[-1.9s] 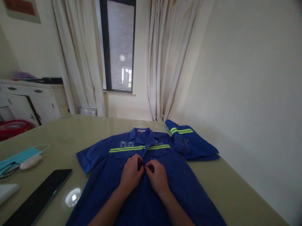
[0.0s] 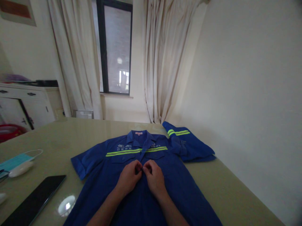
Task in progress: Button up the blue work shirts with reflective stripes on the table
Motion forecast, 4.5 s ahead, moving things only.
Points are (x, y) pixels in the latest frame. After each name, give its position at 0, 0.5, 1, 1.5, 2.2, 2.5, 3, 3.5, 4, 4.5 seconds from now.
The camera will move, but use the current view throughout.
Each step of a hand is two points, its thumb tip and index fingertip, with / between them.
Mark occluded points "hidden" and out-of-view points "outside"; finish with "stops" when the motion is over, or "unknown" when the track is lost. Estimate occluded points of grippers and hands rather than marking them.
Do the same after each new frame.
blue work shirt with reflective stripes: (142, 186) (142, 186) (143, 185) (143, 186) (143, 185) (143, 188) (145, 200) (144, 200) (146, 197) (146, 190)
left hand: (139, 172)/(142, 170) (141, 169)/(142, 170) (139, 171)/(141, 171) (143, 167)/(143, 172) (141, 169)/(143, 171) (140, 170)/(141, 170) (144, 180)/(145, 179) (138, 172)/(140, 163) (142, 179)/(144, 170) (143, 162)/(145, 164)
right hand: (146, 169)/(143, 169) (146, 168)/(144, 169) (146, 169)/(144, 169) (146, 167)/(145, 167) (144, 165)/(143, 169) (147, 169)/(144, 164) (150, 183)/(146, 175) (149, 190)/(145, 178) (149, 162)/(149, 161) (149, 160)/(148, 162)

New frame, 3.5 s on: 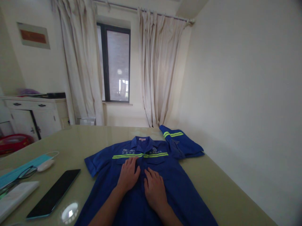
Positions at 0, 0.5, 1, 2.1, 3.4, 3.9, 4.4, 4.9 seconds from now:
blue work shirt with reflective stripes: (143, 188) (144, 186) (144, 181) (143, 179) stops
left hand: (137, 166)/(140, 160) (141, 172)/(143, 165) (142, 159)/(143, 161) (141, 160)/(143, 162) (141, 159)/(141, 158) (142, 159)/(145, 158) (138, 159)/(141, 159) (139, 160)/(142, 155)
right hand: (147, 180)/(143, 171) (147, 159)/(147, 159) (146, 157)/(146, 159) (144, 161)/(142, 162) (145, 158)/(145, 159) (145, 155)/(145, 159) (146, 161)/(142, 157) (144, 162)/(140, 160)

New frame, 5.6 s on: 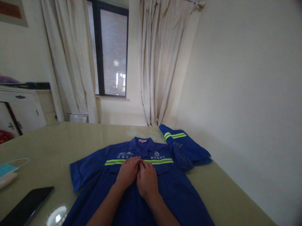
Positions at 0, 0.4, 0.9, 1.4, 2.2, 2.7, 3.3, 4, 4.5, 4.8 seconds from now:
blue work shirt with reflective stripes: (140, 191) (139, 192) (139, 193) (139, 195) (140, 196) stops
left hand: (137, 163)/(142, 160) (136, 163)/(140, 160) (131, 165)/(135, 155) (125, 169)/(129, 155) (121, 170)/(124, 168) (120, 164)/(121, 165) (119, 168)/(123, 168) (119, 164)/(120, 165) (116, 168)/(121, 169) (118, 165)/(120, 166)
right hand: (141, 170)/(138, 162) (139, 169)/(139, 159) (138, 169)/(139, 159) (139, 169)/(140, 159) (127, 181)/(126, 176) (108, 200)/(115, 175) stops

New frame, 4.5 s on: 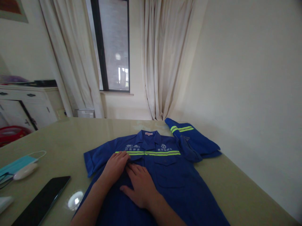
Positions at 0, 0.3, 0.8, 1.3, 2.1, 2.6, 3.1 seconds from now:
left hand: (125, 160)/(129, 160) (127, 157)/(129, 158) (99, 154)/(97, 154) (110, 144)/(100, 134) (138, 166)/(136, 154) stops
right hand: (120, 189)/(124, 166) (120, 188)/(124, 167) (128, 173)/(132, 158) (127, 176)/(129, 163) (159, 151)/(163, 145) unknown

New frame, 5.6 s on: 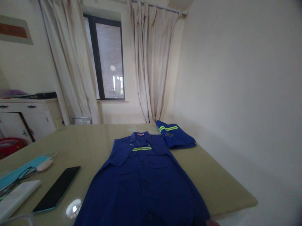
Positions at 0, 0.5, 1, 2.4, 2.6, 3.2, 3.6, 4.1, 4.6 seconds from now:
blue work shirt with reflective stripes: hidden hidden (141, 166) (144, 173) (143, 172) (137, 164) (138, 167) (140, 170) (178, 159)

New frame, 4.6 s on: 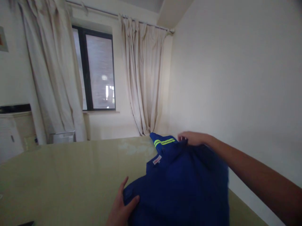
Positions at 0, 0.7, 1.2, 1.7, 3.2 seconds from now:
blue work shirt with reflective stripes: (180, 188) (180, 160) stops
right hand: (182, 140)/(179, 139) (140, 195)/(134, 187) (138, 193)/(134, 195) (135, 202)/(131, 204) (169, 159)/(168, 154)

